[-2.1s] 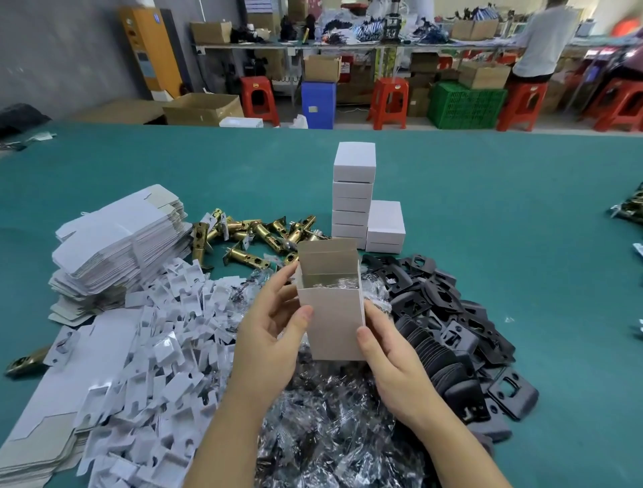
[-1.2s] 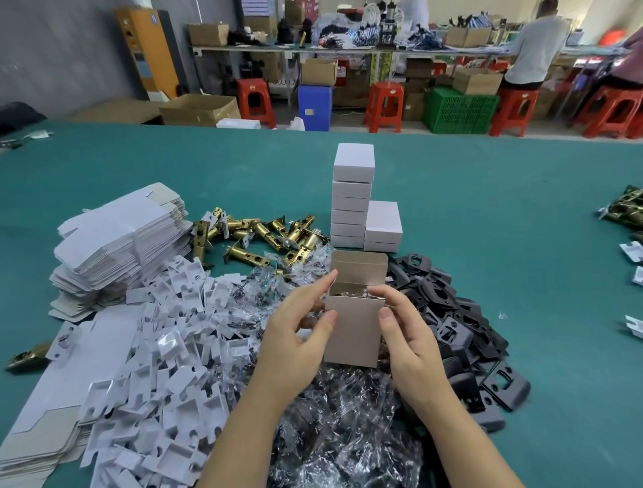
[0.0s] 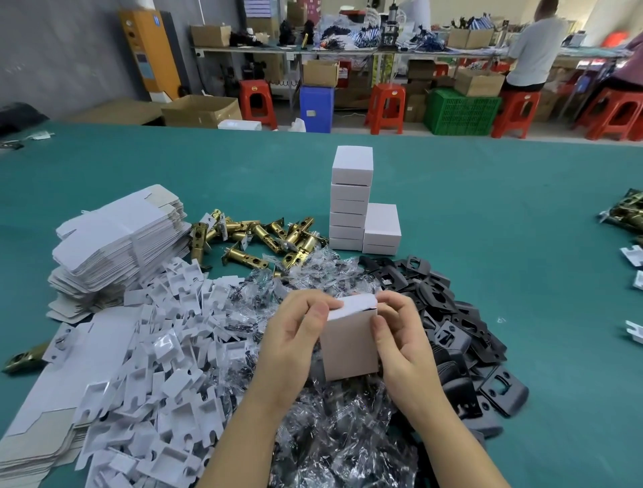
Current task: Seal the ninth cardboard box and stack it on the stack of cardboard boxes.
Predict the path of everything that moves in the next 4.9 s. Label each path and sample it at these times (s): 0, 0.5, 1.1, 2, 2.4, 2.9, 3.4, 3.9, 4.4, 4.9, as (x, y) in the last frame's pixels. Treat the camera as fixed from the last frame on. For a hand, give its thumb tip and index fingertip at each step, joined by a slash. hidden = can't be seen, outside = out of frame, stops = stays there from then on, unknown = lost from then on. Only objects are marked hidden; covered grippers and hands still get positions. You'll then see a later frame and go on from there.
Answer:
small white cardboard box: (349, 338) (349, 339) (354, 342) (353, 347) (352, 344) (352, 339) (366, 317) (403, 255) (392, 210) (385, 211)
left hand: (325, 303)/(343, 308) (346, 318)/(347, 286) (348, 314)/(353, 284) (345, 318)/(358, 300) (354, 335)/(361, 300) (358, 349)/(350, 294) (328, 333)/(348, 299) (332, 312)/(315, 267) (331, 313)/(322, 279) (332, 313)/(326, 283)
right hand: (373, 316)/(371, 298) (369, 318)/(361, 291) (377, 312)/(360, 299) (371, 314)/(360, 303) (372, 319)/(361, 308) (377, 314)/(366, 306) (390, 298)/(367, 298) (426, 265)/(422, 253) (418, 213)/(414, 208) (408, 214)/(400, 221)

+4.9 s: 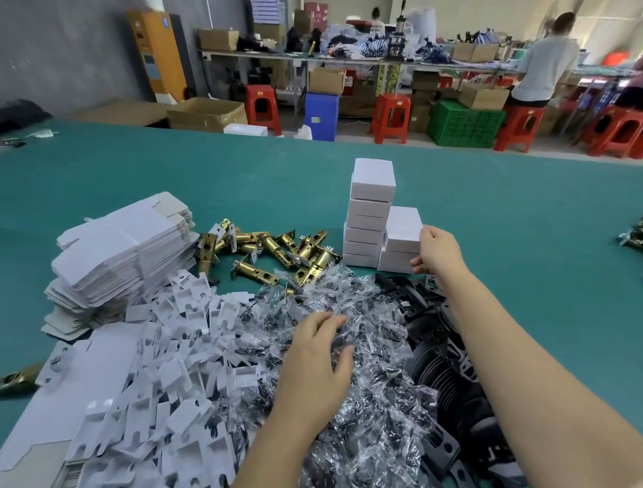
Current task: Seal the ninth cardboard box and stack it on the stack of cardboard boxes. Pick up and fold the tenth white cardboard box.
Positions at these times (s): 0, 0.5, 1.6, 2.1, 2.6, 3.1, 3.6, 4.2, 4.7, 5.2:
small white cardboard box: (78, 392) (78, 392) (78, 392) hidden hidden hidden hidden hidden (37, 404) (288, 272)
left hand: (351, 339)/(344, 305) (352, 339)/(346, 306) (349, 308)/(358, 297) (113, 324)/(131, 331) (105, 378)/(124, 372) (116, 362)/(115, 362) (108, 367)/(108, 374) (114, 358)/(109, 365) (133, 304)/(140, 298) (245, 293)/(258, 260)
right hand: (427, 232)/(417, 238) (424, 230)/(419, 227) (342, 393)/(337, 369) (344, 387)/(339, 356) (345, 388)/(339, 358) (346, 388)/(339, 357) (347, 389)/(338, 357) (347, 390)/(340, 358) (347, 386)/(340, 358) (364, 347)/(352, 333)

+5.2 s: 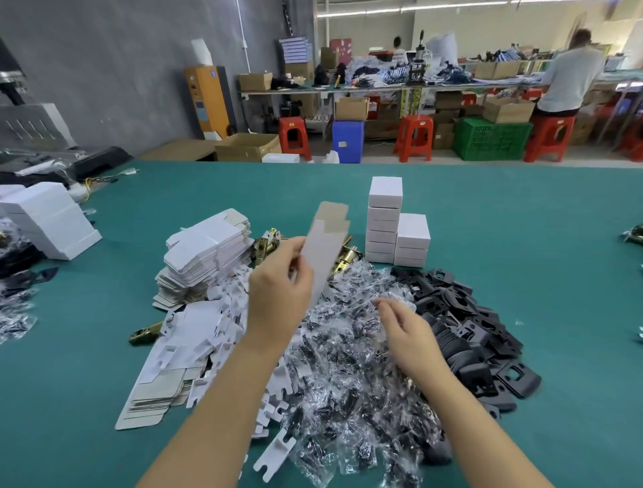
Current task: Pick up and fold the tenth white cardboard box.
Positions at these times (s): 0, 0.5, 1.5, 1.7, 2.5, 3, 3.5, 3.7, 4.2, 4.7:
small white cardboard box: (323, 252) (399, 310) (389, 321) (388, 321) (382, 334) (388, 345) (389, 349) (391, 347) (390, 352) (392, 352)
left hand: (298, 261)/(306, 240) (388, 298)/(367, 259) (392, 303)/(371, 268) (385, 306)/(384, 293) (374, 306)/(366, 282) (373, 310)/(377, 310) (370, 314)/(377, 315) (373, 314)/(367, 304) (372, 301)/(373, 318) (375, 315)/(383, 307)
right hand: (377, 306)/(368, 298) (425, 289)/(387, 292) (400, 316)/(384, 306) (395, 313)/(384, 302) (396, 328)/(394, 306) (407, 321)/(394, 313) (406, 323)/(395, 313) (406, 324)/(409, 309) (400, 327)/(392, 318) (398, 321)/(399, 300)

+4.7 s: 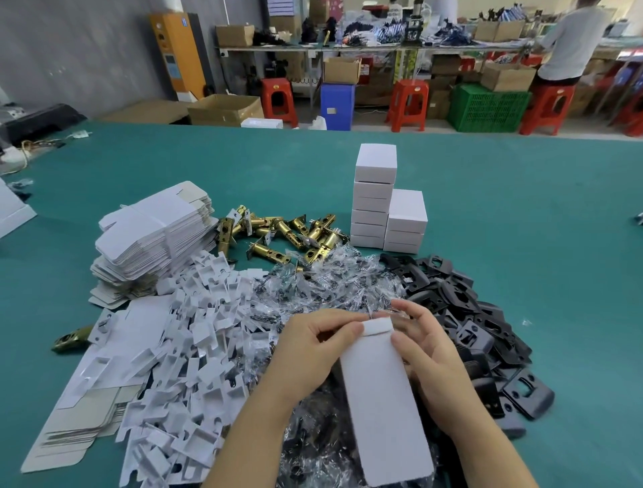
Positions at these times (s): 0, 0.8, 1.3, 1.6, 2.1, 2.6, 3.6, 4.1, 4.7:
small white cardboard box: (380, 387) (383, 389) (384, 389) (385, 389) (390, 393) (394, 393) (392, 386) (394, 383) (393, 303)
left hand: (359, 323)/(369, 313) (348, 317)/(367, 302) (345, 319)/(366, 304) (347, 319)/(369, 306) (337, 335)/(372, 309) (366, 320)/(377, 296) (366, 323)/(375, 297) (372, 333)/(378, 309) (375, 342)/(383, 313)
right hand: (387, 332)/(389, 304) (380, 355)/(365, 323) (382, 356)/(364, 325) (383, 354)/(365, 324) (386, 353)/(367, 327) (386, 353)/(369, 327) (393, 334)/(384, 312) (398, 331)/(392, 316) (429, 307)/(392, 307)

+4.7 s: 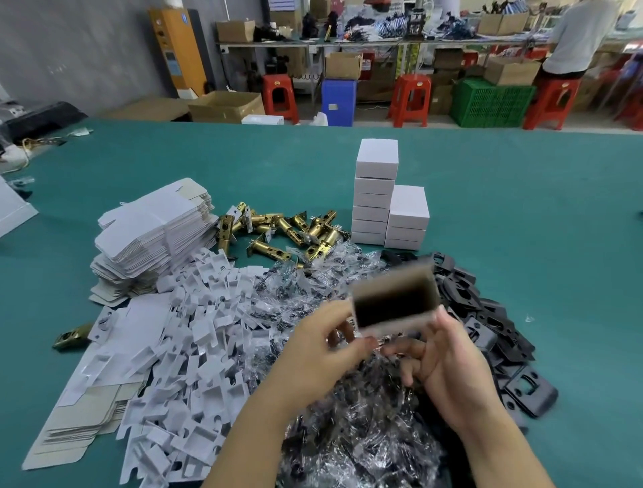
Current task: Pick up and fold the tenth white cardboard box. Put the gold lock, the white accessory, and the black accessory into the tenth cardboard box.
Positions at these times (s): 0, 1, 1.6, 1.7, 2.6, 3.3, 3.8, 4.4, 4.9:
small white cardboard box: (394, 300) (394, 294) (392, 295) (392, 296) (383, 292) (388, 291) (387, 286) (369, 291) (369, 291)
gold lock latch: (224, 233) (224, 233) hidden hidden (364, 163) (399, 256) hidden hidden hidden
left hand: (376, 339)/(384, 310) (314, 249)/(322, 244) (220, 222)/(224, 219) (224, 222)/(225, 218) (315, 147)/(327, 138) (394, 250)/(411, 239) (378, 253)/(387, 260) (257, 348)/(257, 346) (243, 382)/(234, 387)
right hand: (430, 304)/(393, 304) (388, 326)/(387, 299) (385, 326)/(383, 302) (385, 327)/(383, 303) (384, 326)/(385, 301) (390, 324)/(390, 298) (391, 322)/(392, 294) (375, 330)/(384, 303) (381, 331)/(387, 299)

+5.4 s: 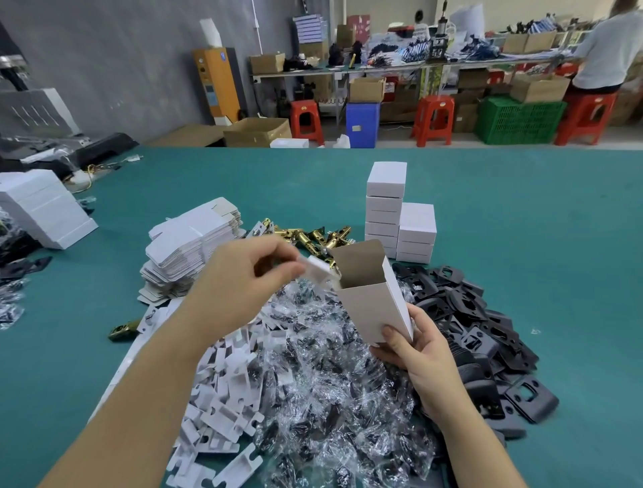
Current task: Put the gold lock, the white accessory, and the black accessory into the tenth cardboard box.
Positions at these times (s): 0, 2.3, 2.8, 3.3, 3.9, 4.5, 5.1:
small white cardboard box: (373, 296) hidden hidden (403, 314) (380, 295) (390, 292) (405, 281)
black plate accessory: hidden hidden (526, 323) (477, 226) (383, 262) hidden hidden

